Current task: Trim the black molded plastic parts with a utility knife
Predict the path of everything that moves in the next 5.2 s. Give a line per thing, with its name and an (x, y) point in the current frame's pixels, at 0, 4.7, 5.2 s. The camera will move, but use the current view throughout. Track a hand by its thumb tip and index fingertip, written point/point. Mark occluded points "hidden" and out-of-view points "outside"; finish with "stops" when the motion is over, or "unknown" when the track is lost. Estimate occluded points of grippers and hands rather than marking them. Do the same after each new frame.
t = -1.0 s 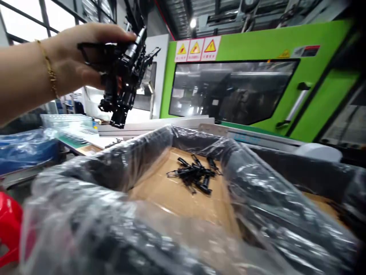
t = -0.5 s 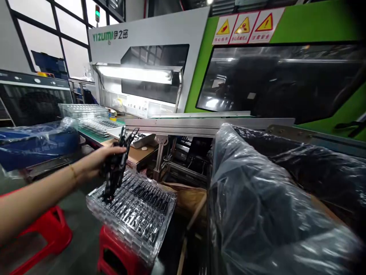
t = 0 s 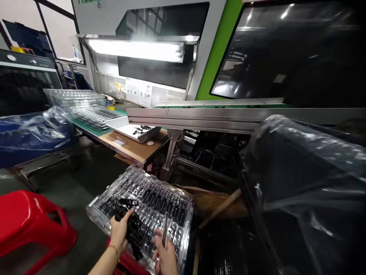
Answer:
bunch of black plastic parts: (129, 225) (118, 192) (118, 192)
cream-handled utility knife: (165, 231) (65, 226) (134, 197)
handful of black molded plastic parts: hidden (67, 212) (57, 241)
left hand: (130, 208)/(129, 208) (73, 211)/(64, 223) (62, 237)/(64, 233)
right hand: (154, 225)/(154, 223) (72, 219)/(68, 220) (130, 201)/(132, 198)

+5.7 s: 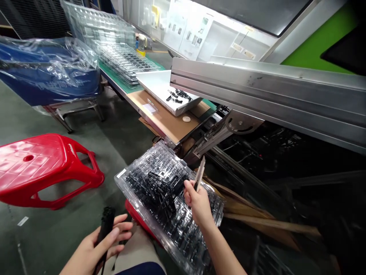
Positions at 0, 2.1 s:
cream-handled utility knife: (200, 175) (126, 261)
handful of black molded plastic parts: (105, 233) (88, 251)
left hand: (123, 223)/(125, 218) (107, 240)/(105, 229)
right hand: (183, 183)/(185, 192) (111, 263)/(109, 248)

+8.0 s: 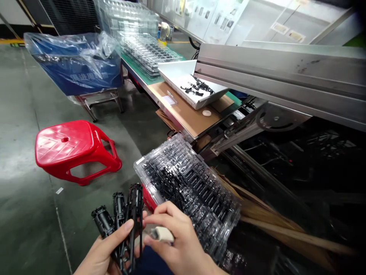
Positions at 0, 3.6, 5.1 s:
cream-handled utility knife: (160, 235) (149, 226) (185, 232)
handful of black molded plastic parts: (121, 225) (111, 207) (142, 215)
left hand: (138, 223)/(136, 212) (129, 207)/(130, 200) (147, 212)/(150, 215)
right hand: (148, 237)/(146, 226) (149, 221)/(152, 225) (194, 238)/(185, 215)

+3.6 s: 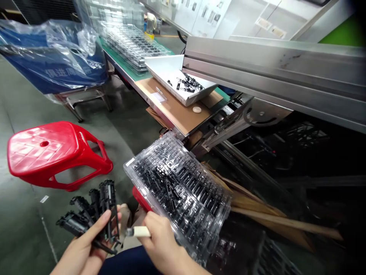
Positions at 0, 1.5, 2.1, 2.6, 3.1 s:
cream-handled utility knife: (139, 231) (173, 238) (170, 235) (152, 229) (168, 231)
handful of black molded plastic parts: (94, 218) (128, 224) (127, 226) (120, 219) (121, 219)
left hand: (115, 216)/(116, 207) (133, 220)/(138, 222) (147, 236)/(144, 229) (133, 227)/(132, 218) (133, 214)/(137, 210)
right hand: (138, 227)/(142, 230) (183, 243)/(174, 219) (182, 241)/(182, 231) (148, 231)/(143, 219) (163, 231)/(157, 226)

